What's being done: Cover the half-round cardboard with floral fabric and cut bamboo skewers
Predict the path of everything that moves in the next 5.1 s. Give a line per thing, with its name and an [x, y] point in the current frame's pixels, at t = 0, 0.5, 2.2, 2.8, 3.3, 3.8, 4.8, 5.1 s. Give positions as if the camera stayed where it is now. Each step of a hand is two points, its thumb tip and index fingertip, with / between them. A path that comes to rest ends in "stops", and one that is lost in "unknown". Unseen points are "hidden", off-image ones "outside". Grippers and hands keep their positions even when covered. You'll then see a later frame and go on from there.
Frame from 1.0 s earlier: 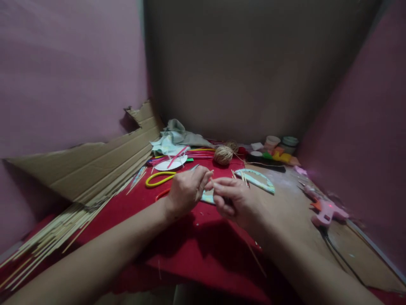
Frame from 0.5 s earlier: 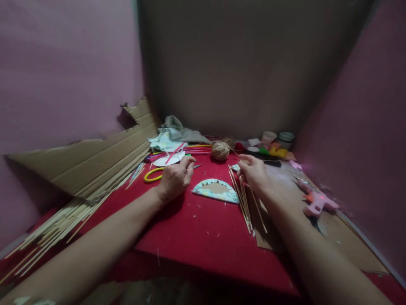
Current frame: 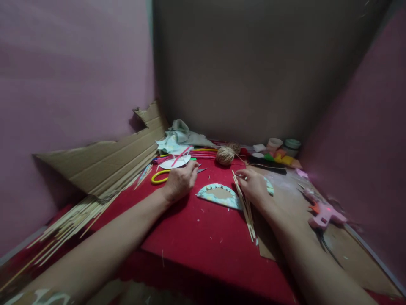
bamboo skewer: hidden hidden hidden outside [39, 287] [124, 234] [238, 162] [244, 163]
left hand: [198, 170]/[199, 169] [201, 189]/[204, 191] unknown
right hand: [241, 178]/[236, 175] [237, 184]/[232, 181] [238, 181]/[233, 180] [239, 181]/[235, 180] [239, 181]/[235, 179] [240, 179]/[236, 177] [241, 188]/[241, 192] [242, 187]/[241, 193]

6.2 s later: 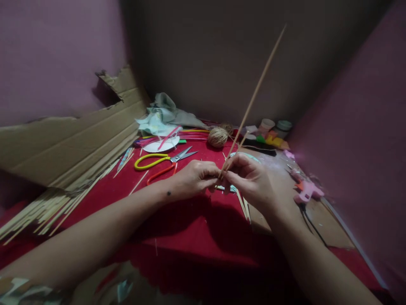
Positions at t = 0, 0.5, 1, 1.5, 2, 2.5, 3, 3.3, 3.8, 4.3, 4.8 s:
scissors with yellow and red handles: [167, 162] [167, 162] [167, 162] [167, 162] [167, 162] [168, 162] [172, 161] [184, 172] [189, 179] [189, 184] [182, 176]
bamboo skewer: [247, 112] [267, 109] [255, 109] [242, 127] [232, 156] [231, 199] [242, 194] [243, 193] [238, 196] [236, 197] [229, 189]
cut bamboo stick: [236, 154] [234, 161] [233, 156] [231, 155] [226, 182] [232, 205] [245, 205] [248, 206] [244, 210] [243, 211] [250, 203]
left hand: [222, 181]/[223, 189] [221, 191]/[224, 193] [216, 189]/[214, 195] [219, 190]/[214, 195] [225, 218]/[217, 221] [162, 171]/[160, 164] [176, 169]/[181, 161] [189, 180]/[197, 172] [195, 185]/[206, 174] [192, 193]/[203, 188] [182, 183]/[185, 186]
right hand: [223, 172]/[226, 172] [224, 174]/[222, 176] [223, 172]/[219, 172] [227, 153]/[224, 149] [229, 145]/[226, 150] [219, 170]/[221, 172] [233, 168]/[229, 171] [236, 173]/[229, 175] [231, 183]/[224, 185] [230, 183]/[222, 188] [229, 163]/[227, 166]

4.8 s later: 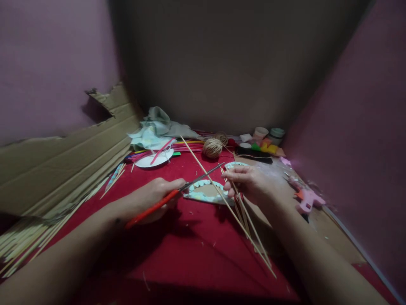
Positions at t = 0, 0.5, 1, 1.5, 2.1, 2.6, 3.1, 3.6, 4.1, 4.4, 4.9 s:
scissors with yellow and red handles: [177, 191] [180, 189] [182, 192] [182, 195] [182, 193] [182, 195] [182, 193] [183, 195] [185, 191] [164, 175] [165, 178]
bamboo skewer: [227, 203] [225, 192] [221, 190] [222, 195] [222, 195] [226, 200] [224, 196] [225, 199] [225, 196] [233, 197] [220, 218]
left hand: [176, 201]/[180, 203] [177, 195]/[183, 196] [180, 201]/[186, 196] [183, 201]/[196, 191] [183, 201]/[189, 194] [186, 201]/[198, 188] [187, 200]/[192, 195] [184, 199]/[195, 187] [185, 196]/[193, 186] [169, 180]/[169, 164] [196, 176]/[197, 179]
right hand: [225, 176]/[224, 178] [227, 167]/[225, 174] [210, 179]/[214, 196] [210, 183]/[203, 188] [207, 180]/[205, 185] [212, 182]/[207, 189] [208, 181]/[209, 185] [214, 180]/[209, 188] [214, 177]/[212, 180] [220, 173]/[216, 177] [199, 195]/[195, 202]

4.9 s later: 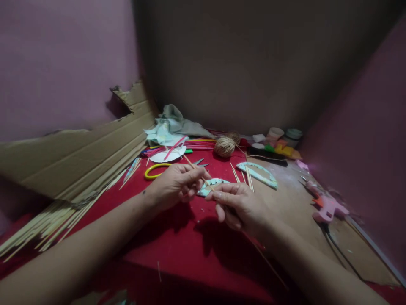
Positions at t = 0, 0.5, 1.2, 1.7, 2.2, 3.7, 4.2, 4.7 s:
bamboo skewer: [233, 218] [252, 243] [256, 203] hidden hidden hidden hidden hidden
short bamboo skewer tip: hidden [197, 192] [205, 176] [125, 289] hidden hidden hidden hidden
bamboo skewer: hidden hidden hidden hidden hidden hidden [236, 108] [233, 125]
left hand: [210, 173]/[210, 177] [211, 190]/[216, 194] [208, 189]/[207, 190] outside [57, 215]/[55, 228] unknown
right hand: [212, 192]/[207, 199] [214, 189]/[213, 194] [244, 166]/[243, 166] [246, 169]/[240, 169] [246, 172]/[242, 170] [241, 181]/[239, 184] [241, 186]/[241, 186] [238, 186]/[240, 188]

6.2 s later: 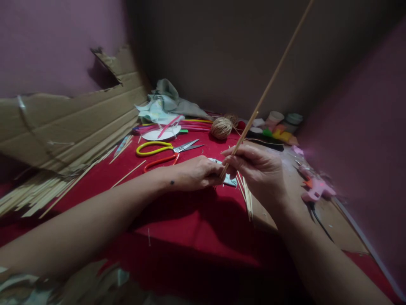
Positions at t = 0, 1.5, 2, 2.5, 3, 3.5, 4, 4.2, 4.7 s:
scissors with yellow and red handles: [171, 152] [171, 152] [170, 151] [185, 157] [188, 164] [187, 169] [179, 160] [179, 161] [184, 167]
bamboo skewer: [263, 95] [267, 106] [232, 190] [246, 185] [239, 186] [234, 189] [228, 172] [228, 171] [228, 168]
cut bamboo stick: [242, 140] [244, 143] [235, 203] [249, 202] [245, 207] [242, 208] [245, 185] [246, 183] hidden
left hand: [220, 181]/[221, 186] [220, 183]/[221, 186] [163, 161]/[166, 154] [188, 166]/[196, 157] [191, 171]/[202, 164] [191, 178]/[201, 173] [180, 168]/[177, 172] [180, 168]/[178, 172] [186, 173]/[189, 171]
right hand: [226, 158]/[225, 157] [244, 130]/[243, 134] [221, 165]/[224, 171] [241, 162]/[235, 167] [235, 176]/[231, 180] [230, 181]/[224, 187] [232, 149]/[234, 154] [240, 145]/[239, 148] [219, 155]/[218, 169]

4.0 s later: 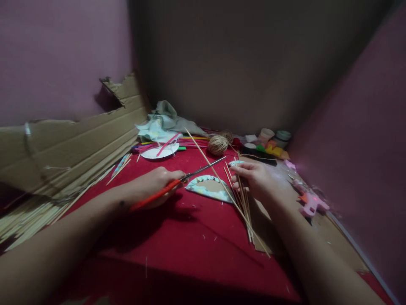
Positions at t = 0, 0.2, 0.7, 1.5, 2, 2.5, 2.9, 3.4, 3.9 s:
scissors with yellow and red handles: [180, 180] [179, 181] [183, 187] [183, 188] [181, 192] [181, 187] [181, 189] [164, 166] [143, 172]
bamboo skewer: [227, 191] [227, 189] [227, 188] [225, 189] [221, 193] [221, 187] [222, 192] [240, 197] [236, 218]
left hand: [180, 188]/[177, 192] [180, 188]/[178, 192] [186, 193]/[188, 190] [178, 195]/[185, 191] [185, 196]/[197, 188] [183, 192]/[192, 184] [183, 193]/[192, 187] [169, 174]/[167, 167] [200, 174]/[204, 163]
right hand: [230, 168]/[231, 172] [237, 163]/[236, 166] [218, 175]/[218, 189] [212, 175]/[212, 184] [214, 185]/[209, 189] [208, 172]/[206, 180] [212, 177]/[207, 185] [225, 166]/[220, 169] [210, 184]/[207, 192]

